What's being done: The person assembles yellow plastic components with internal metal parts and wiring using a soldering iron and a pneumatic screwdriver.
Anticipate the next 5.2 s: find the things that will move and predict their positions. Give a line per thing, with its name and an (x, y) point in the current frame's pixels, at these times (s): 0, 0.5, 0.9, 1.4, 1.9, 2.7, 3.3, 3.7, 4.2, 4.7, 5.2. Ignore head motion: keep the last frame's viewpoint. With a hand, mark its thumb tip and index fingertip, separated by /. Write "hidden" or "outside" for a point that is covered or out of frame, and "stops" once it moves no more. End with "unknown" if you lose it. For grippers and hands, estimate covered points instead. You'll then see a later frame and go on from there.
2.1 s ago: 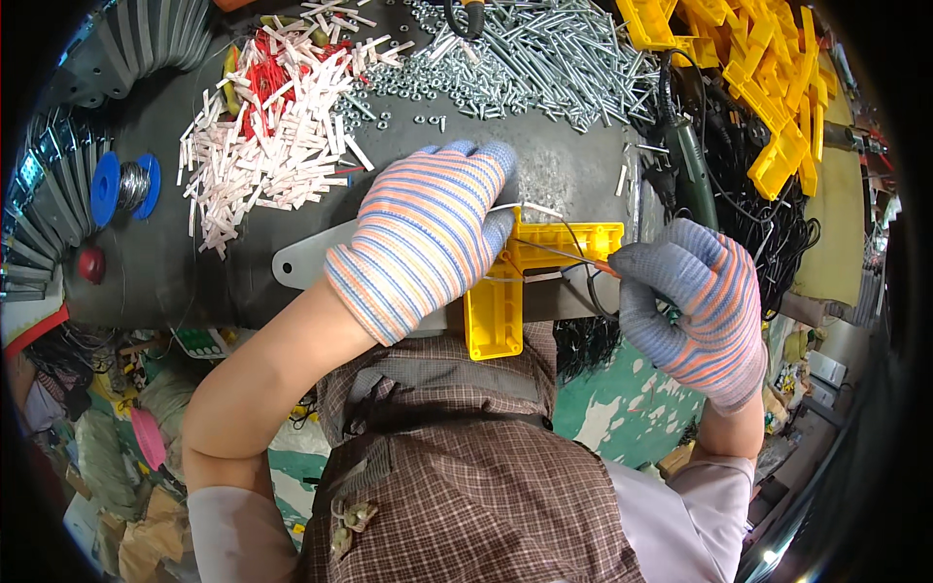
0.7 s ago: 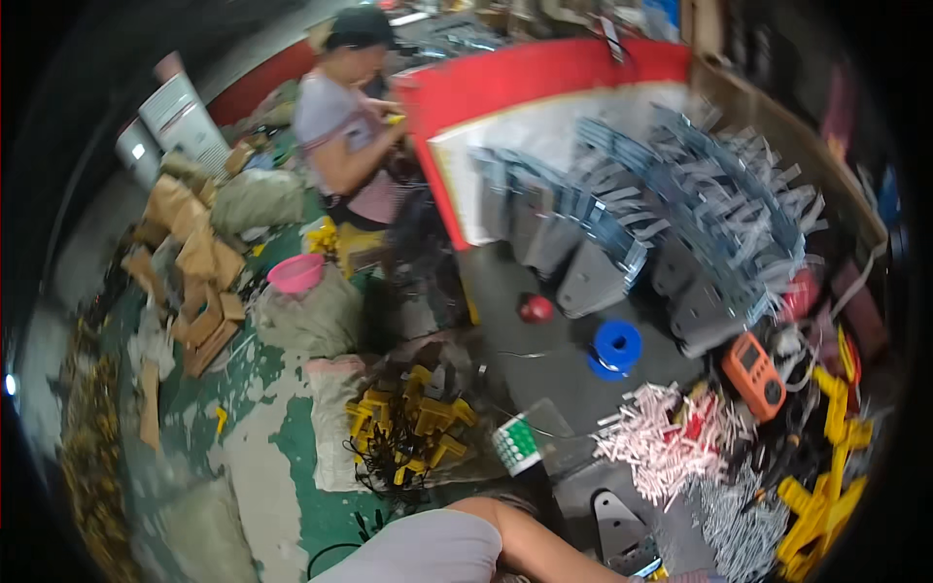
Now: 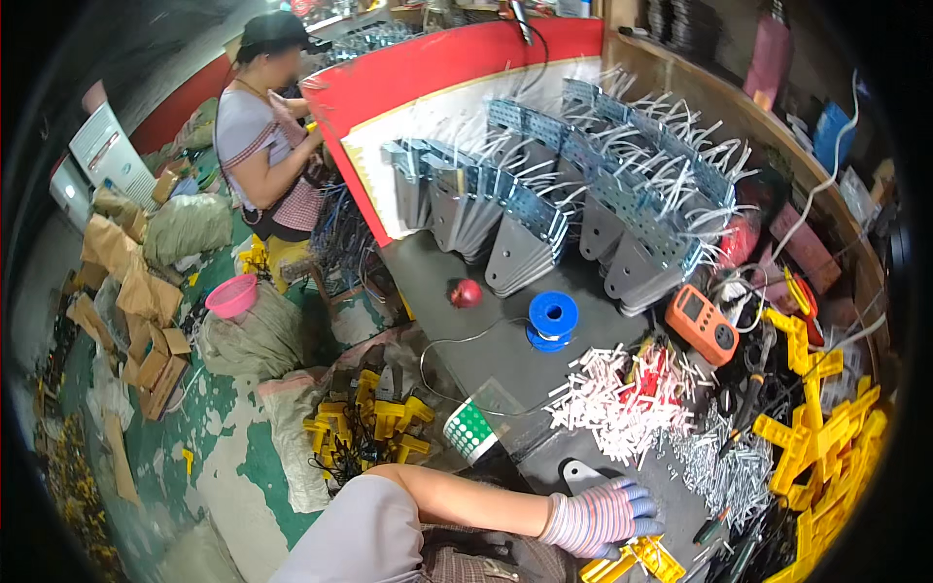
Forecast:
yellow housing with metal heating plate and power cord: (630, 554) (634, 550) (614, 515) (611, 514) (614, 512) (623, 511) (622, 507) (620, 520) (616, 524) (624, 523) (619, 499)
yellow plastic housing cover: hidden hidden (790, 449) (790, 449) (790, 449) (790, 449) (790, 449) (793, 443) (796, 483) outside (639, 541)
left hand: (609, 556)/(657, 524) (601, 553)/(651, 506) (580, 525)/(624, 482) (574, 522)/(622, 473) (577, 523)/(631, 473) (587, 550)/(612, 544) (589, 539)/(600, 533) (606, 524)/(638, 525) (604, 521)/(645, 518) (607, 522)/(646, 519) (604, 536)/(623, 528)
right hand: outside outside outside (666, 570)/(676, 560) (662, 571)/(671, 559) (664, 567)/(678, 548) (631, 526)/(650, 514) (763, 437)/(771, 429) (774, 524)/(793, 510) (726, 563)/(721, 551) (643, 553)/(669, 523)

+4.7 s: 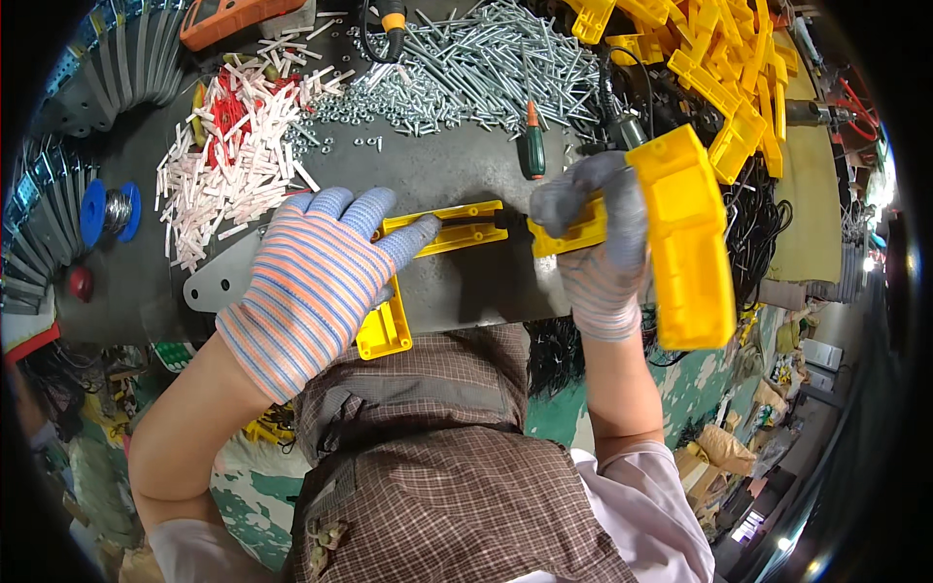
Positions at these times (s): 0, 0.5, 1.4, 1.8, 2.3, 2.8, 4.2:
yellow housing with metal heating plate and power cord: (397, 255) (346, 245) (303, 238) (235, 267) (305, 242) stops
yellow plastic housing cover: (674, 219) (425, 267) (388, 238) (386, 241) (372, 222) (374, 242) (375, 249)
left hand: (375, 275)/(418, 222) (386, 298)/(400, 262) (396, 331)/(403, 257) (379, 317)/(424, 269) (414, 324)/(408, 293) (382, 343)/(382, 296) (330, 331)/(329, 296)
right hand: (613, 186)/(585, 169) (456, 270)/(446, 203) (424, 215)/(417, 174) (423, 219)/(421, 171) (415, 203)/(408, 143) (414, 148)/(414, 130) (472, 314)/(474, 300)

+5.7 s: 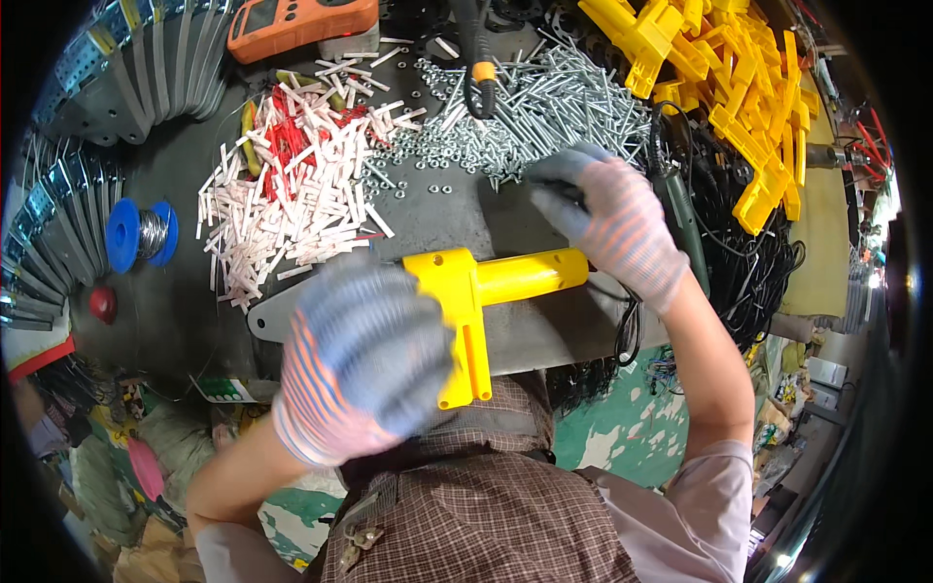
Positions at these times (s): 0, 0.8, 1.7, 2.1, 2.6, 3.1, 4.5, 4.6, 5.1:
left hand: (450, 366)/(443, 328) (480, 177)/(479, 164) (538, 269)/(570, 249) (521, 284)/(533, 252) (509, 150)/(521, 127) (487, 153)/(504, 135) (496, 163)/(510, 132) (494, 170)/(508, 135) (477, 184)/(495, 144)
right hand: (531, 198)/(537, 180) (615, 254)/(613, 243) (542, 305)/(561, 287) (549, 313)/(553, 294) (584, 155)/(586, 146) (571, 135)/(564, 123) (611, 205)/(623, 160) (599, 213)/(618, 160) (590, 212)/(598, 170)

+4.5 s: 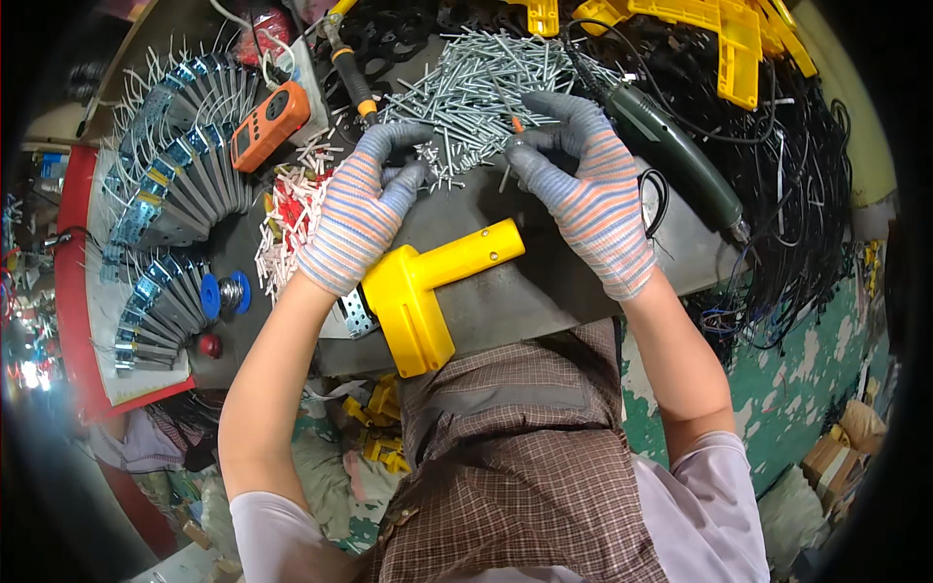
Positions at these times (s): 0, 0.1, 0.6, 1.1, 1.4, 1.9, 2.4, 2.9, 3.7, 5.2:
yellow plastic housing cover: (414, 290) (414, 290) (414, 290) (414, 290) (414, 290) (414, 290) (414, 290) (414, 290) (414, 290) (473, 261)
dark green powered screwdriver: (675, 157) (675, 157) (675, 157) (675, 157) (675, 157) (675, 157) (675, 157) (675, 157) (675, 157) (662, 138)
short silver screw: hidden hidden hidden (490, 215) (551, 278) (608, 304) (640, 317) (598, 330) (412, 246) hidden
long silver screw: (506, 178) (504, 176) (501, 186) hidden hidden hidden hidden hidden (441, 288) hidden
left hand: (416, 170)/(424, 140) (411, 177)/(417, 144) (399, 194)/(406, 157) (492, 235)/(488, 197) (540, 290)/(534, 259) (589, 324)/(594, 298) (603, 338)/(616, 316) (577, 351)/(572, 329) (417, 220)/(419, 199) (480, 288)/(472, 235)
right hand: (518, 157)/(526, 107) (514, 169)/(522, 110) (512, 172)/(509, 129) (521, 222)/(512, 186) (572, 299)/(575, 278) (630, 314)/(632, 275) (657, 329)/(654, 296) (650, 394)/(662, 345) (468, 289)/(476, 267) (683, 176)/(682, 118)

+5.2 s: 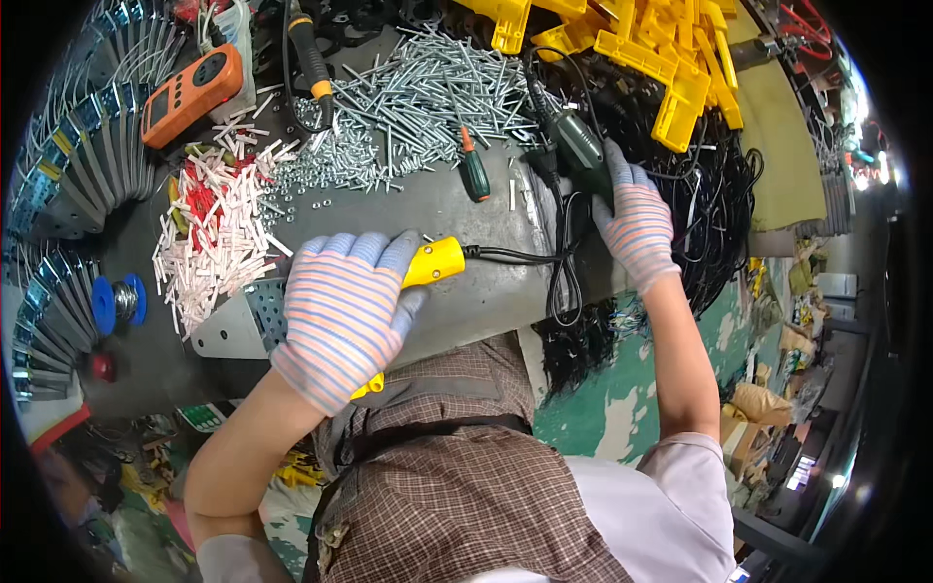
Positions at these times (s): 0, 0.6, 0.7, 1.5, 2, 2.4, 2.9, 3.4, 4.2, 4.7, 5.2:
yellow housing with metal heating plate and power cord: (273, 312) (292, 326) (293, 326) (301, 321) (303, 321) (282, 314) (322, 307) (305, 280) (333, 269) (341, 273) (346, 266)
yellow plastic housing cover: (415, 270) (434, 262) (434, 263) (444, 258) (443, 259) (336, 308) (374, 296) (363, 264) (376, 261) (381, 260) (386, 254)
dark green powered screwdriver: (590, 163) (494, 212) (432, 204) (518, 299) (432, 326) (302, 336) (209, 287) (220, 367) (455, 448) (379, 489) (329, 490)
left hand: (417, 297)/(414, 241) (429, 294)/(413, 239) (431, 296)/(414, 240) (430, 288)/(414, 240) (432, 289)/(417, 234) (381, 401)/(357, 364) (388, 394)/(378, 373) (403, 352)/(384, 316) (351, 287)/(316, 216) (357, 289)/(329, 219) (358, 280)/(321, 211)
right hand: (601, 197)/(611, 148) (643, 200)/(545, 37) (593, 243)/(506, 26) (606, 316)/(569, 135) (537, 355)/(476, 216) (520, 404)/(390, 158) (314, 308)/(273, 202) (462, 440)/(196, 130) (501, 444)/(511, 238) (479, 515)/(473, 246) (422, 486)/(368, 290)

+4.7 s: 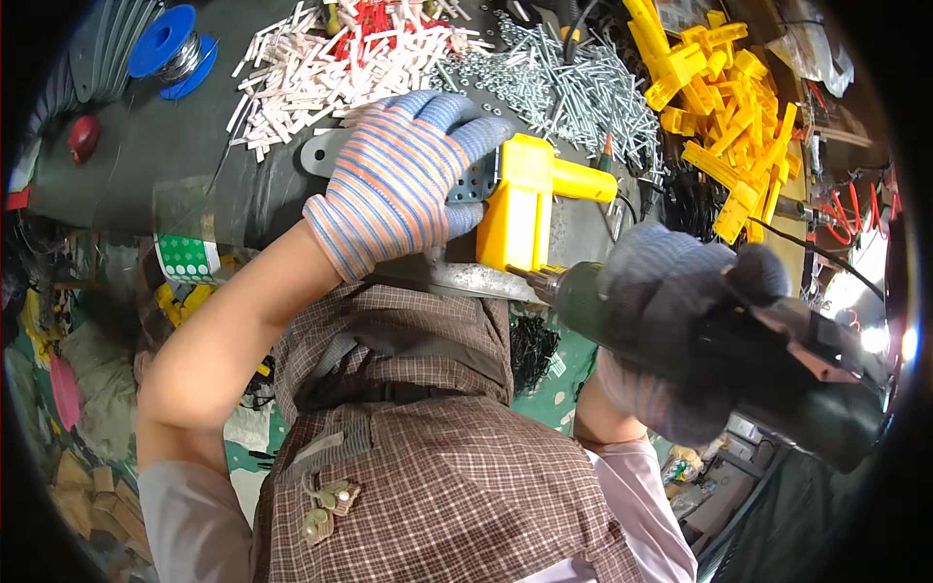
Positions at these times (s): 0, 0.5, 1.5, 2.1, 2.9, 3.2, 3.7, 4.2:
yellow housing with metal heating plate and power cord: (480, 178) (481, 175) (432, 237) (429, 238) (431, 248) (425, 249) (440, 251) (452, 234)
yellow plastic housing cover: (525, 189) (524, 187) (483, 250) (480, 255) (481, 260) (476, 263) (487, 264) (504, 259)
dark green powered screwdriver: (707, 347) (690, 339) (636, 282) (633, 275) (646, 254) (644, 250) (635, 243) (641, 255)
left hand: (470, 202)/(501, 126) (469, 195)/(492, 114) (452, 271)/(472, 193) (451, 273)/(477, 197) (437, 278)/(467, 196) (433, 285)/(466, 198) (453, 282)/(482, 195) (454, 114)/(462, 97)
right hand: (717, 389)/(770, 226) (651, 380)/(719, 210) (704, 285)/(690, 247) (698, 266)/(681, 258) (710, 254)/(691, 216) (709, 247)/(688, 208) (690, 230)/(675, 212) (701, 250)/(685, 221)

